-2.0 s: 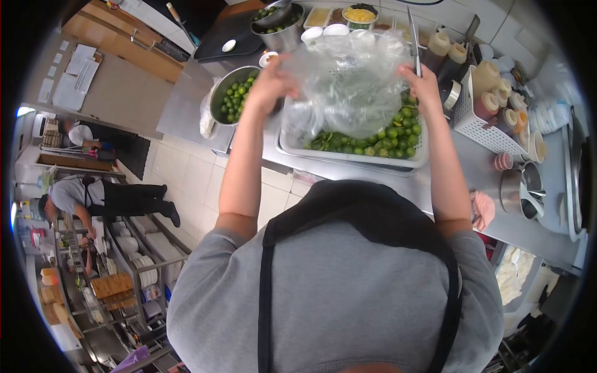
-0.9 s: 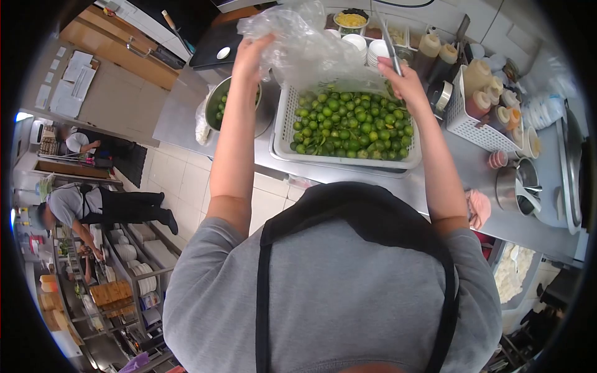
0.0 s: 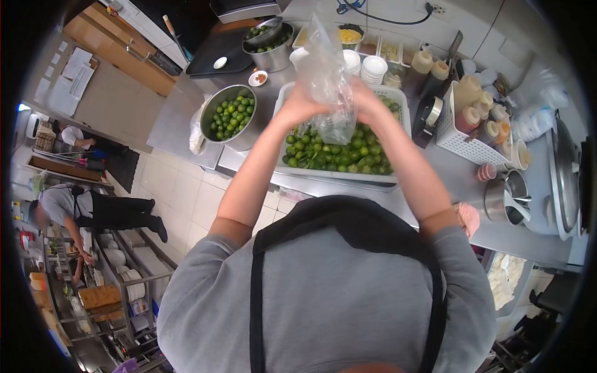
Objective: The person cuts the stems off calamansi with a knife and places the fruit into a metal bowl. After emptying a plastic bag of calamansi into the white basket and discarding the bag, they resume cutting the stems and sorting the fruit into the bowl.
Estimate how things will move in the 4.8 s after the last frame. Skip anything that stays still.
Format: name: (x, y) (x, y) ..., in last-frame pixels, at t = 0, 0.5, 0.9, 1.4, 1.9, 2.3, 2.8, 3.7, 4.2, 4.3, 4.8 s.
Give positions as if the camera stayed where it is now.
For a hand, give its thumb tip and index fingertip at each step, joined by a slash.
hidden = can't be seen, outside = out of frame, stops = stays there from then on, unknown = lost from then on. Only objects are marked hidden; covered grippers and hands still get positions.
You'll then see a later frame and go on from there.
clear plastic bag: (327, 79) (260, 74) (251, 113) (149, 178) (121, 194) (116, 188) (96, 198) (92, 158) (88, 162) stops
steel knife: (379, 97) (382, 125) (386, 130) (386, 130) (386, 130) hidden hidden hidden hidden hidden hidden
left hand: (336, 103)/(324, 68) (240, 80)/(243, 71) (241, 106)/(244, 94) (153, 181)/(144, 177) (130, 213)/(119, 201) (118, 193)/(116, 190) (97, 200)/(95, 199) (92, 160)/(91, 159) (88, 164)/(88, 164) (88, 161)/(87, 162) (84, 160)/(84, 161)
right hand: (330, 77)/(328, 71) (380, 127)/(381, 109) (287, 137)/(278, 109) (168, 189)/(166, 187) (136, 205)/(133, 200) (126, 192)/(122, 186) (101, 193)/(99, 193) (97, 157)/(96, 159) (91, 161)/(91, 162) (88, 159)/(89, 159) (86, 158)/(86, 157)

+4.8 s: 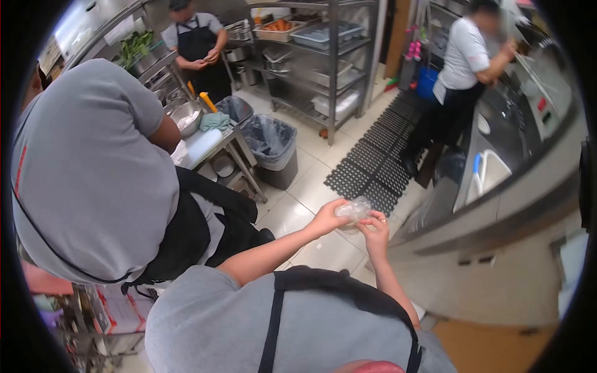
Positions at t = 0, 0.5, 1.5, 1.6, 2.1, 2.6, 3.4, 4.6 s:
clear plastic bag: (354, 212) (317, 158) (235, 91) (231, 93) hidden hidden hidden hidden
left hand: (347, 217)/(349, 206) (312, 155)/(314, 148) (293, 218)/(292, 223) (310, 229)/(309, 235) (322, 260)/(323, 266) (354, 321)/(360, 322) outside outside
right hand: (356, 223)/(360, 220) (324, 161)/(325, 155) (242, 91)/(246, 89) (244, 109)/(247, 110) (312, 168)/(311, 164) (280, 242)/(274, 242) (211, 331)/(210, 328) (154, 338)/(153, 333)

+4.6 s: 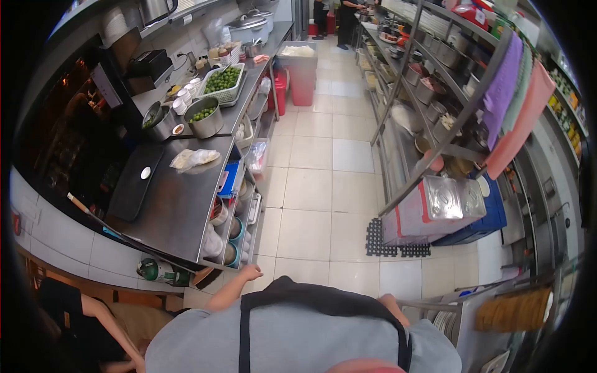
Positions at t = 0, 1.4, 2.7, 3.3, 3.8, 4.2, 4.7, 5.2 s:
steel knife: hidden (235, 50) (219, 53) (220, 46) (222, 44) (223, 44) (222, 45) (223, 50)
left hand: (263, 273)/(259, 269) (257, 79)/(255, 78) (218, 77)/(213, 77) (212, 67)/(208, 69) (215, 66)/(212, 67) (214, 68)/(211, 69) (217, 66)/(214, 68) (218, 82)/(215, 83)
right hand: (375, 299)/(380, 299) (294, 93)/(295, 93) (224, 62)/(224, 63) (227, 63)/(222, 65) (227, 62)/(221, 62) (227, 62)/(222, 62) (226, 62)/(220, 63) (228, 65)/(223, 68)

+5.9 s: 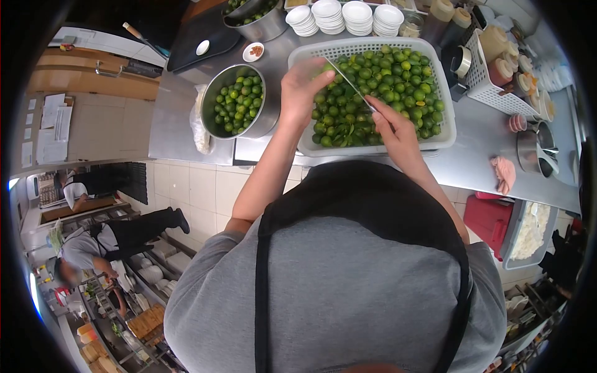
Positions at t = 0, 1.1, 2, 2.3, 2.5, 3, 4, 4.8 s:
steel knife: (354, 89) (356, 82) (377, 76) (366, 80) (375, 76) (349, 84) (350, 81) (361, 79)
green calamansi fruit: (328, 69) (341, 74) (251, 77) hidden hidden hidden hidden hidden
green calamansi fruit: hidden hidden hidden (337, 76) (336, 66) (327, 66) (339, 70) hidden
left hand: (329, 71)/(324, 60) (338, 76)/(338, 67) (263, 69)/(260, 65) (340, 77)/(338, 66) (328, 65)/(332, 55) (320, 64)/(321, 58) (335, 71)/(334, 64) (334, 85)/(330, 76)
right hand: (376, 113)/(370, 98) (375, 103)/(371, 87) (393, 99)/(389, 86) (384, 105)/(381, 92) (393, 105)/(389, 92) (372, 108)/(366, 89) (369, 102)/(363, 85) (380, 103)/(374, 86)

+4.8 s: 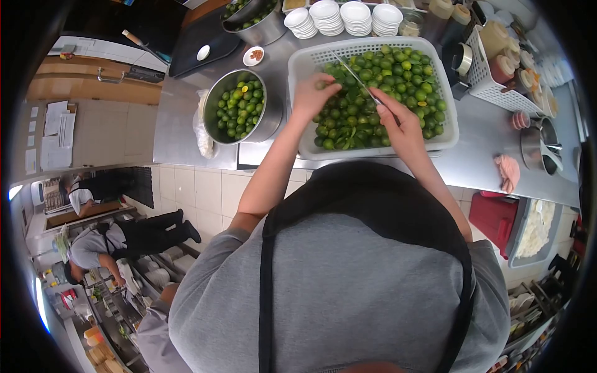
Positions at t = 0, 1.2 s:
steel knife: (360, 82) (345, 87)
green calamansi fruit: (325, 84) (321, 64)
left hand: (334, 87)/(330, 78) (318, 64)/(316, 56)

